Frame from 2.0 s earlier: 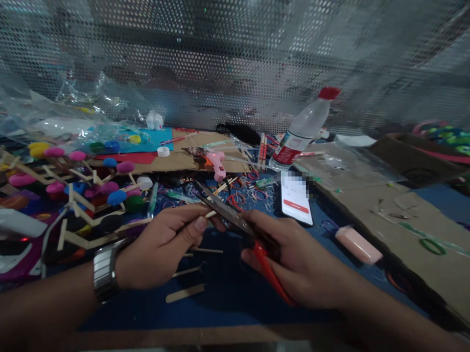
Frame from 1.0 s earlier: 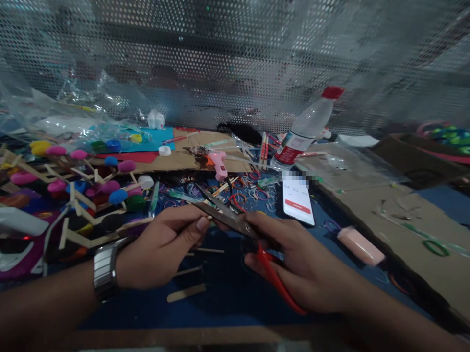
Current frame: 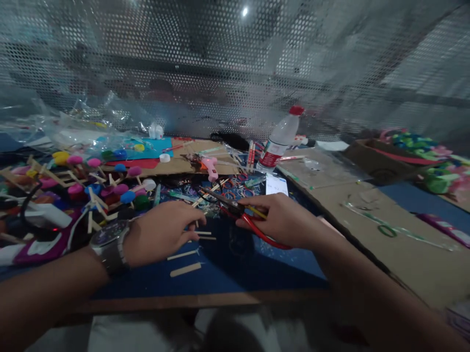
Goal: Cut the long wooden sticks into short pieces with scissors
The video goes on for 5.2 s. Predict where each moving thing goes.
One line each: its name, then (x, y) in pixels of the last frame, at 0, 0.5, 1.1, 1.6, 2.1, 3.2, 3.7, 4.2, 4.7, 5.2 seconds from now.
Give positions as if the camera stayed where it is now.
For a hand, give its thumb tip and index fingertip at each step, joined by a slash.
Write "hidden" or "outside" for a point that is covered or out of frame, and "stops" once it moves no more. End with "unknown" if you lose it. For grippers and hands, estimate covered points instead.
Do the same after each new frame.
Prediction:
red and yellow handled scissors: (242, 210) (277, 234) (291, 240) (295, 244) (295, 245) (290, 244) (293, 240) stops
short wooden stick piece: (207, 238) (207, 238) (207, 238) (207, 238) (207, 238) (207, 238) (207, 238) (207, 238) (199, 242) (198, 237)
left hand: (195, 230)/(203, 226) (168, 246)/(170, 244) (186, 235)/(184, 231) (192, 213)/(185, 220) (175, 234)/(169, 238) (176, 244)/(183, 234) (181, 251)/(184, 244) (172, 252)/(180, 255) (173, 252)/(176, 257) (164, 259)/(177, 256)
right hand: (238, 221)/(237, 208) (286, 239)/(273, 228) (299, 252)/(289, 237) (304, 259)/(292, 241) (306, 259)/(293, 240) (300, 253)/(288, 240) (222, 240)/(217, 241) (209, 236)/(207, 235) (208, 239)/(204, 240) (206, 243)/(200, 242)

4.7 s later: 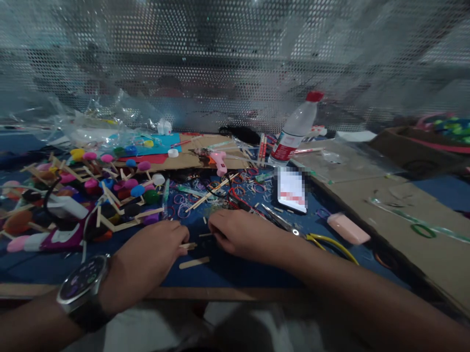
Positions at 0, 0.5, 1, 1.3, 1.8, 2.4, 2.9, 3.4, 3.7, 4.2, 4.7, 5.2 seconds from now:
bunch of short wooden stick pieces: (189, 245) (192, 245) (190, 245) (189, 245) (196, 228) (199, 213) (190, 213) (187, 209) (186, 207) (203, 207) (204, 215) (206, 221)
left hand: (181, 244)/(184, 249) (172, 250)/(185, 249) (175, 248)/(184, 251) (169, 250)/(183, 247) (204, 223)/(194, 237) (207, 207)/(199, 220) (192, 202)/(197, 208) (197, 204)/(198, 208) (196, 200)/(197, 204) (221, 209)/(217, 214) (223, 212)/(221, 215) (227, 212)/(224, 211)
right hand: (216, 233)/(212, 234) (214, 236)/(208, 236) (214, 237)/(206, 236) (216, 235)/(209, 235) (213, 232)/(207, 234) (217, 220)/(209, 213) (219, 220)/(215, 224) (218, 222)/(214, 225) (218, 210)/(205, 209) (215, 211)/(210, 209) (208, 230)/(200, 192) (213, 233)/(200, 205)

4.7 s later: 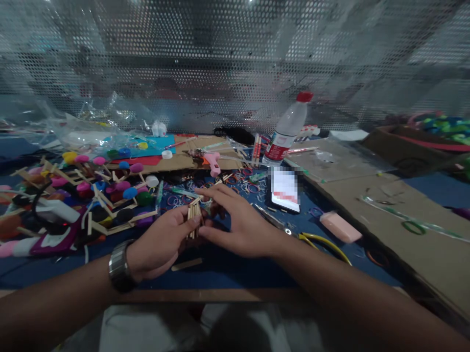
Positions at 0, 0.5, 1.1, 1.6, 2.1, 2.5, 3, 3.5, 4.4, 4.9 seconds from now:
bunch of short wooden stick pieces: (194, 217) (197, 224) (201, 226) (200, 227) (198, 228) (197, 228) (200, 227) (200, 227) (199, 230) (200, 232)
left hand: (214, 214)/(213, 216) (216, 214)/(215, 213) (219, 216)/(219, 219) (217, 215)/(217, 222) (214, 216)/(219, 223) (223, 218)/(221, 222) (214, 218)/(213, 224) (220, 225)/(215, 220) (218, 227)/(214, 220) (219, 230)/(217, 235)
right hand: (199, 232)/(191, 194) (206, 235)/(192, 208) (195, 251)/(188, 212) (191, 249)/(188, 214) (193, 260)/(182, 206) (188, 255)/(185, 213) (191, 248)/(184, 211) (189, 262)/(185, 206) (191, 256)/(184, 213) (189, 262)/(184, 214)

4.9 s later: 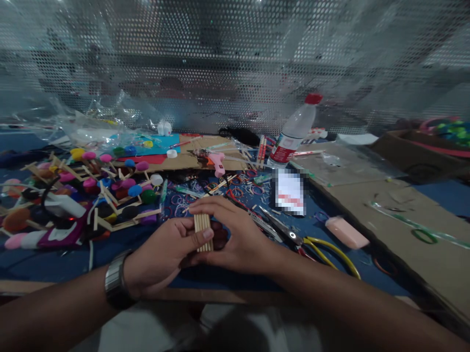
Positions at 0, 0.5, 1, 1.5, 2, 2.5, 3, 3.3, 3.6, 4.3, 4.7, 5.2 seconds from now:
long wooden stick: (215, 189) (215, 189) (215, 189) (215, 189) (215, 189) (215, 189) (209, 195) (205, 200) (231, 163) (221, 263) (210, 263) (202, 249)
bunch of short wooden stick pieces: (203, 232) (197, 228) (206, 229) (179, 244) (178, 246) (177, 241) stops
left hand: (223, 230)/(221, 235) (214, 226)/(214, 221) (184, 222)/(189, 215) (148, 261)/(156, 253) (151, 269)/(159, 260) (165, 279)/(180, 248) (174, 279)/(182, 259) (174, 277)/(178, 256) (170, 273)/(173, 253) (162, 276)/(166, 280) (158, 271)/(168, 273) (156, 264)/(162, 262)
right hand: (192, 260)/(188, 213) (200, 247)/(186, 196) (203, 248)/(192, 203) (173, 265)/(173, 238) (173, 271)/(168, 235) (192, 245)/(187, 227) (196, 206)/(188, 211) (192, 201)/(188, 205) (218, 158)/(223, 156) (240, 265)/(250, 264) (247, 272)/(241, 261) (311, 255)/(305, 230)

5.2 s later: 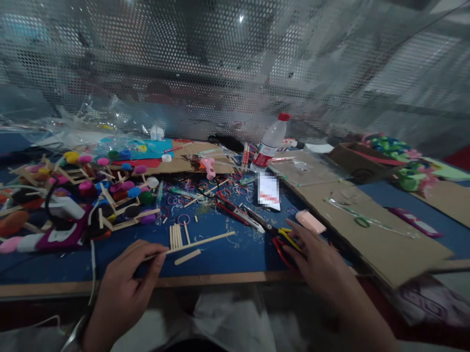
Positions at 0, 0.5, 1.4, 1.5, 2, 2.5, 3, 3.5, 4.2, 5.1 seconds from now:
red and yellow handled scissors: (278, 234) (292, 252) (232, 276) (231, 275) (230, 279) (231, 282) stops
long wooden stick: (200, 242) (197, 242) (207, 242) (207, 242) (209, 246) (211, 254) stops
left hand: (162, 254)/(167, 253) (163, 255)/(166, 255) (176, 252)/(181, 250) (176, 252)/(181, 250) (175, 255)/(178, 258) (175, 258)/(178, 264) (175, 260)/(179, 263) stops
right hand: (287, 242)/(282, 223) (292, 260)/(290, 235) (238, 295)/(219, 276) (235, 292)/(219, 275) (233, 301)/(216, 275) (228, 317)/(214, 278) (228, 313)/(207, 283) (225, 302)/(209, 283) (225, 300)/(209, 288) (228, 303)/(213, 283)

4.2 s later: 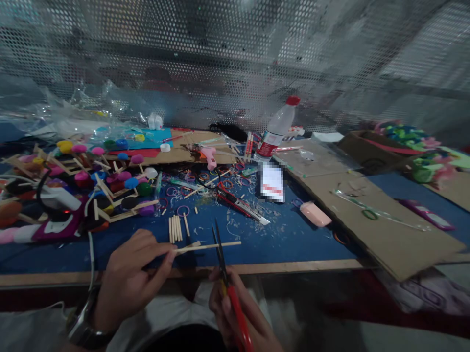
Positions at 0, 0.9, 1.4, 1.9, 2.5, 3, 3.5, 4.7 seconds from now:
red and yellow handled scissors: (224, 276) (226, 276) (233, 279) (267, 275) (295, 270) (294, 267) (285, 271) (282, 258)
long wooden stick: (207, 246) (208, 245) (211, 247) (257, 232) (257, 232) (257, 232) (248, 236) (252, 232)
short wooden stick piece: (187, 226) (187, 226) (187, 226) (187, 226) (189, 216) (193, 217) (210, 234) (228, 257)
left hand: (171, 250)/(176, 254) (171, 250)/(177, 252) (173, 259)/(182, 253) (187, 227)/(188, 226) (184, 225)/(184, 229) (183, 220)/(189, 216) (197, 234)/(203, 238) (219, 257)/(226, 262)
right hand: (223, 293)/(207, 279) (226, 296)/(211, 274) (233, 300)/(217, 272) (276, 300)/(258, 268) (296, 290)/(280, 262) (294, 287)/(279, 258) (289, 287)/(275, 259) (282, 275)/(266, 252)

